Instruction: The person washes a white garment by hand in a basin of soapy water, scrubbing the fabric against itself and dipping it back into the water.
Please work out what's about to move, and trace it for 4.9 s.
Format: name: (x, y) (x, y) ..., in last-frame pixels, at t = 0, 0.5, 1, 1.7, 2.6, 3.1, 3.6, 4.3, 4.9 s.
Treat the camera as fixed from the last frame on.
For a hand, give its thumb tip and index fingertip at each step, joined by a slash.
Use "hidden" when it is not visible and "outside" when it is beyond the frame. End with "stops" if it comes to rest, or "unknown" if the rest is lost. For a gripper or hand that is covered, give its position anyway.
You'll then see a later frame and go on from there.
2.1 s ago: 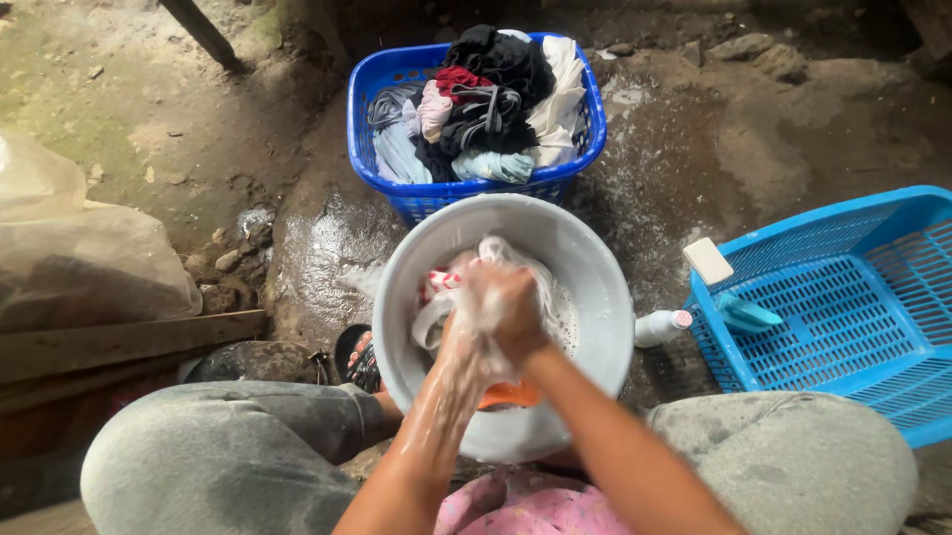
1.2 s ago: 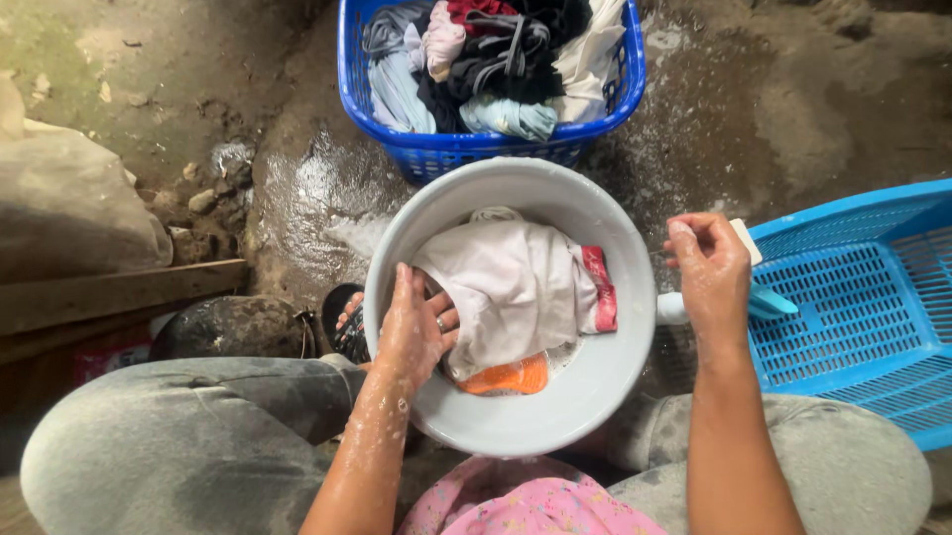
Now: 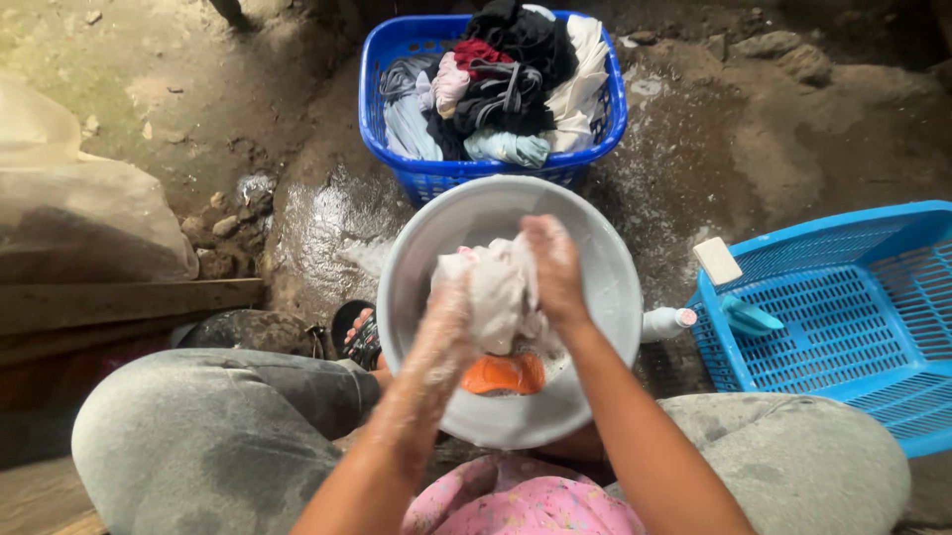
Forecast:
white garment with red print: (494, 294) (497, 286) (508, 293) (598, 104) (560, 305) (531, 314) (538, 262) (526, 247) (562, 270)
left hand: (470, 248)/(499, 248) (459, 252)/(473, 228) (569, 171)/(576, 164) unknown
right hand: (539, 228)/(523, 228) (562, 257)/(557, 256) (566, 206)/(553, 183) outside (495, 270)/(495, 253) (554, 224)/(548, 222) (656, 161)/(649, 174) (642, 169)/(634, 166) (517, 232)/(524, 201)

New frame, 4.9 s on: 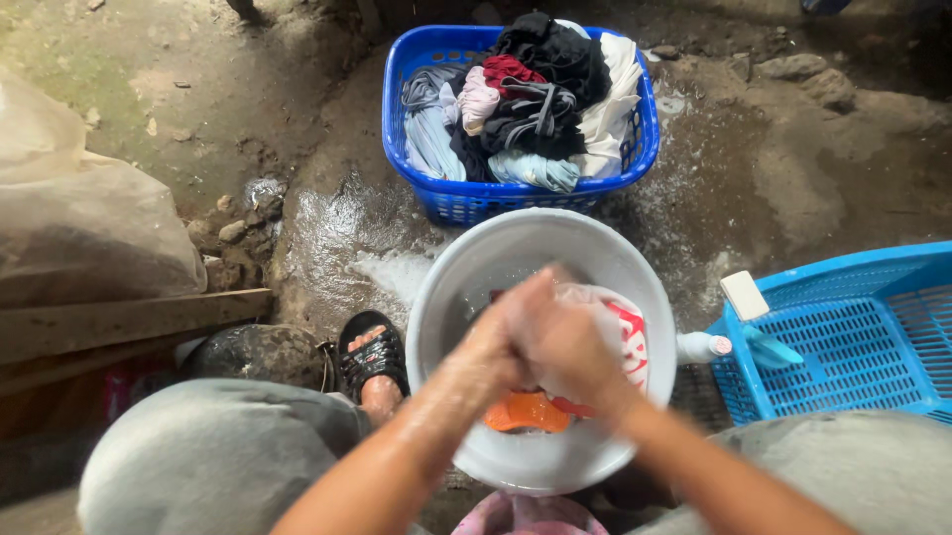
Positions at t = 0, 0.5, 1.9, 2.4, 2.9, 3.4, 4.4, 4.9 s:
white garment with red print: (595, 334) (565, 356) (592, 277) (534, 296) (629, 269) (682, 192) (532, 329) (548, 338)
left hand: (534, 270)/(544, 284) (520, 273)/(546, 304) (453, 236)/(450, 216) (377, 190)/(409, 207) (458, 269)/(463, 254) (474, 58)/(453, 16) (462, 325)/(479, 291) (476, 311)/(481, 321)
right hand: (551, 295)/(560, 262) (544, 286)/(547, 289) (817, 194)/(808, 202) (669, 311)/(656, 296) (876, 152)/(888, 154) outside (594, 329)/(589, 288) (636, 295)/(624, 295)

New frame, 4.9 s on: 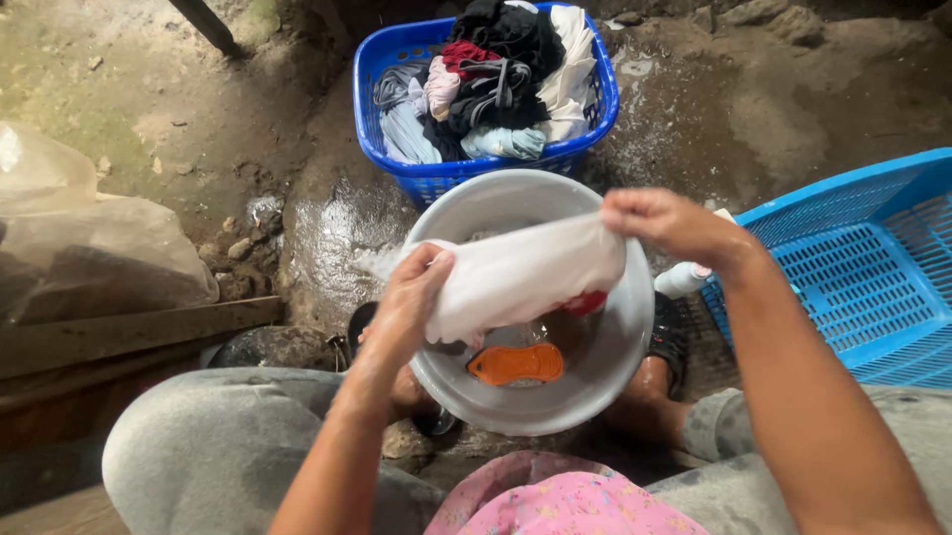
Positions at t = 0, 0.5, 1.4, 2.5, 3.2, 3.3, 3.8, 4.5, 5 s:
white garment with red print: (524, 275) (531, 275) (468, 307) (465, 320) (464, 309) (499, 296) (473, 315) (517, 299) (506, 281)
orange scrub brush: (515, 364) (504, 360) (526, 237) (575, 278) (549, 227) (433, 268) (573, 267) (576, 336) (576, 336)
left hand: (450, 254)/(458, 265) (485, 300)/(450, 300) (378, 302)/(397, 304) (385, 331)/(360, 310) (364, 282)/(377, 285) (356, 276)/(375, 282) (376, 249)/(398, 240) (497, 258)/(505, 254) (496, 328)/(463, 307)
right hand: (604, 225)/(594, 229) (535, 376)/(520, 345) (518, 260)/(530, 241) (560, 312)/(583, 282) (550, 239)/(552, 207) (456, 295)/(447, 250) (545, 293)/(553, 239) (479, 288)/(491, 279) (539, 320)/(556, 315)

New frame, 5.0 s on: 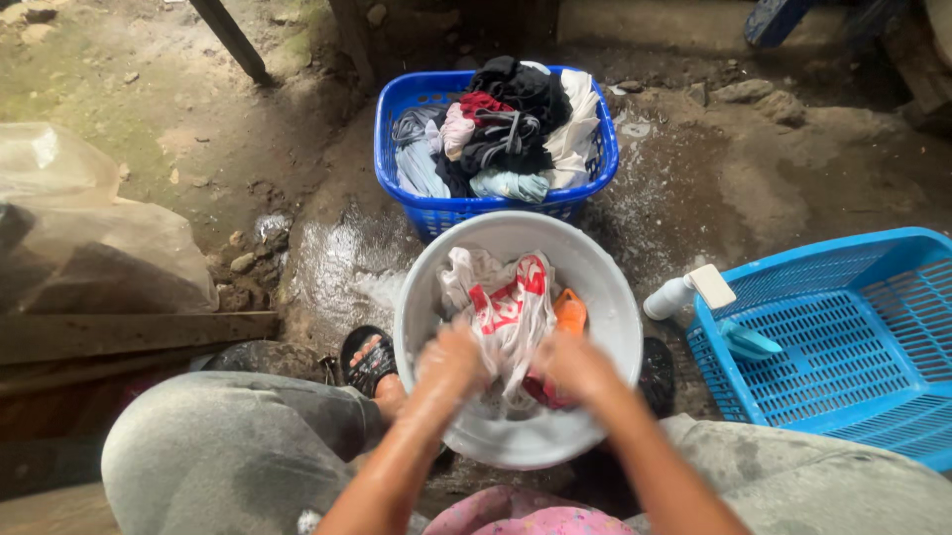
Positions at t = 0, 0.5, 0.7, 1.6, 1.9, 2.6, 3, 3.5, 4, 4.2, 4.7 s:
white garment with red print: (503, 315) (519, 326) (519, 329) (517, 311) (519, 324) (503, 279) (498, 321) (546, 288) (537, 309) (519, 327) (552, 329)
left hand: (490, 359)/(460, 336) (425, 288)/(413, 273) (461, 301)/(459, 285) (462, 260)/(489, 268) (521, 290)/(536, 297) (394, 206)/(460, 208) (514, 287)/(541, 296) (555, 307)/(551, 274) (504, 188)/(528, 207) (513, 277)/(540, 293) (562, 345)/(563, 331)
right hand: (532, 355)/(549, 351) (629, 309)/(632, 297) (573, 339)/(563, 328) (531, 325)/(525, 302) (518, 284)/(519, 273) (557, 275)/(557, 259) (508, 268)/(519, 309) (577, 256)/(576, 237) (555, 245)/(564, 235) (517, 279)/(520, 291) (537, 177)/(532, 180)

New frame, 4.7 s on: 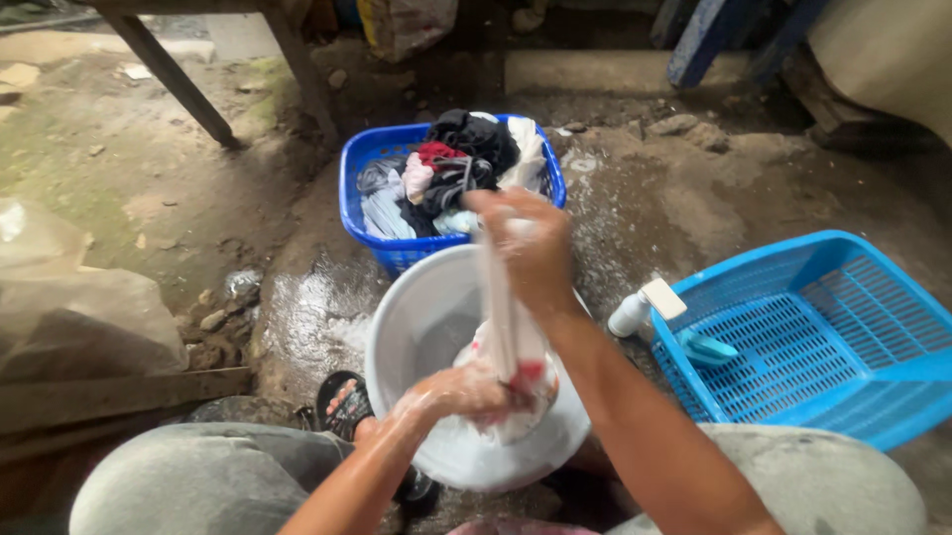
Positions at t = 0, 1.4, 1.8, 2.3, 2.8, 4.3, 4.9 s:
white garment with red print: (509, 349) (482, 349) (472, 335) (464, 316) (472, 349) (473, 375) (473, 367)
left hand: (522, 365)/(524, 353) (478, 332)/(486, 327) (468, 307)/(484, 307) (410, 291)/(427, 277) (479, 327)/(496, 329) (397, 289)/(457, 284) (459, 322)/(499, 327)
right hand: (475, 215)/(472, 218) (451, 333)/(458, 327) (491, 332)/(492, 329) (502, 328)/(499, 301) (469, 322)/(479, 331) (498, 338)/(496, 311) (473, 316)/(474, 331)

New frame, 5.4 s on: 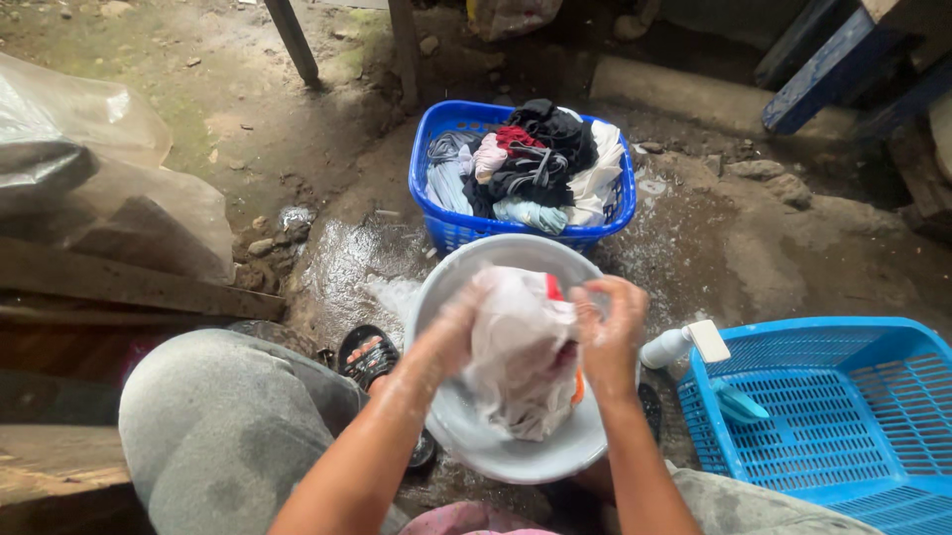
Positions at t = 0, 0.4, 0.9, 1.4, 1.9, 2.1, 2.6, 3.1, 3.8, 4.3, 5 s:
white garment with red print: (521, 345) (519, 341) (525, 360) (571, 339) (530, 353) (548, 323) (526, 328) (534, 271) (503, 356) (501, 345) (493, 346)
left hand: (487, 256)/(526, 281) (457, 258)/(500, 273) (519, 317)/(524, 314) (523, 333)/(527, 324) (529, 285)/(524, 303) (513, 285)/(494, 281) (583, 327)/(580, 288) (539, 202)/(555, 183) (174, 138)/(63, 150) (533, 336)/(540, 308) (503, 296)/(517, 317)
right hand: (568, 299)/(574, 294) (527, 334)/(528, 302) (573, 286)/(563, 280) (656, 268)/(630, 254) (572, 256)/(568, 275) (634, 225)/(623, 247) (589, 225)/(586, 224) (578, 329)/(569, 321) (561, 357)/(564, 335) (574, 317)/(567, 308) (513, 307)/(520, 316)

